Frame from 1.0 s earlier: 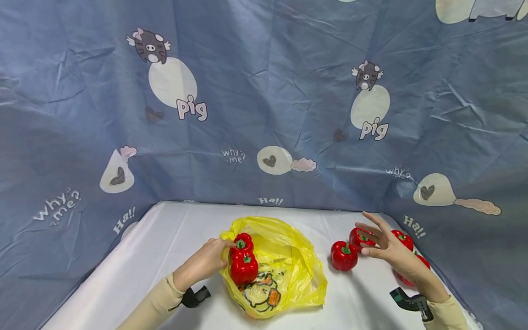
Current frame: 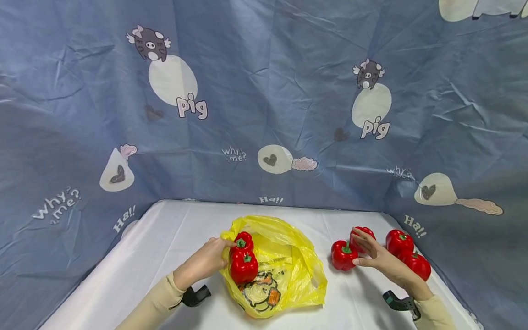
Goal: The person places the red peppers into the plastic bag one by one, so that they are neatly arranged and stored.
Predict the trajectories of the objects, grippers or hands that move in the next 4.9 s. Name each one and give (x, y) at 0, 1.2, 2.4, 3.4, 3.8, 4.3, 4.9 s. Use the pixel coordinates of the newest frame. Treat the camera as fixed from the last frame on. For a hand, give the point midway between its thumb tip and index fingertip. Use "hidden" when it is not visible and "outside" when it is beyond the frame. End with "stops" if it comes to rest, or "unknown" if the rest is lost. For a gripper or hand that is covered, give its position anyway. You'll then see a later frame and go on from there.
right hand: (348, 244) (340, 251) (341, 254) (342, 255) (341, 255) (340, 255) (336, 250)

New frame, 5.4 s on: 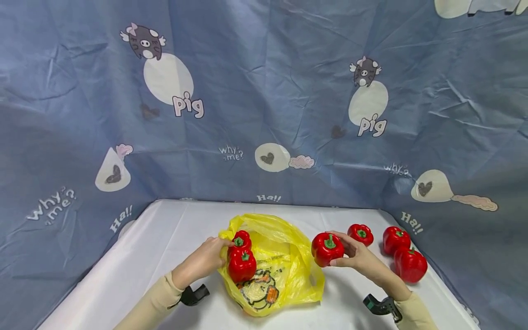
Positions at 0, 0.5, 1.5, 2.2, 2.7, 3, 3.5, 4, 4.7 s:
red bell pepper: (328, 249) (307, 253) (274, 274) (262, 289) (257, 292) stops
right hand: (324, 247) (302, 250) (269, 270) (257, 285) (255, 289) (255, 289) (259, 286) (273, 265) (300, 242)

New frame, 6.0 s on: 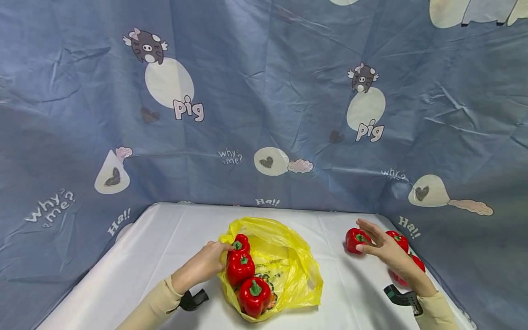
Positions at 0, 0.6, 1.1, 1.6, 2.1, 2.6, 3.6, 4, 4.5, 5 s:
red bell pepper: (357, 241) (357, 241) (357, 241) (357, 241) (358, 241) (359, 241) (354, 242) (349, 239) (338, 235) (324, 235)
right hand: (353, 233) (360, 233) (360, 234) (359, 236) (356, 239) (357, 240) (353, 241) (347, 237) (336, 232) (320, 233)

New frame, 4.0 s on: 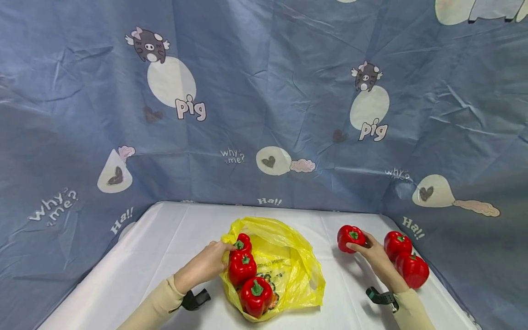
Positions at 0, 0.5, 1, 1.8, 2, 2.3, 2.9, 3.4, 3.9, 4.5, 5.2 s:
red bell pepper: (351, 239) (341, 235) (326, 236) (286, 244) (278, 248) (272, 250) (268, 248) (266, 245) stops
right hand: (350, 237) (338, 232) (322, 233) (282, 242) (275, 245) (269, 247) (263, 246) (263, 248) (261, 247) (264, 248) (276, 243)

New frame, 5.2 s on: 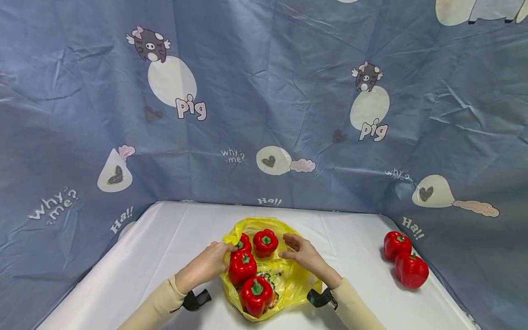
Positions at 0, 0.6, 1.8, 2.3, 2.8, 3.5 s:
right hand: (276, 243) (282, 243) (312, 248) (326, 248) (361, 246) (405, 244)

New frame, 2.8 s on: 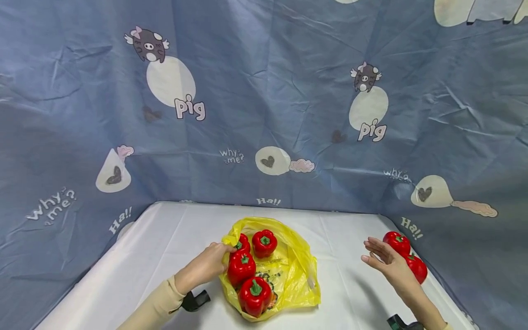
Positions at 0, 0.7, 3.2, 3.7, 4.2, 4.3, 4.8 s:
red bell pepper: (415, 269) (415, 269) hidden hidden (404, 264) (403, 263) (390, 258)
right hand: (360, 247) (404, 244) unknown

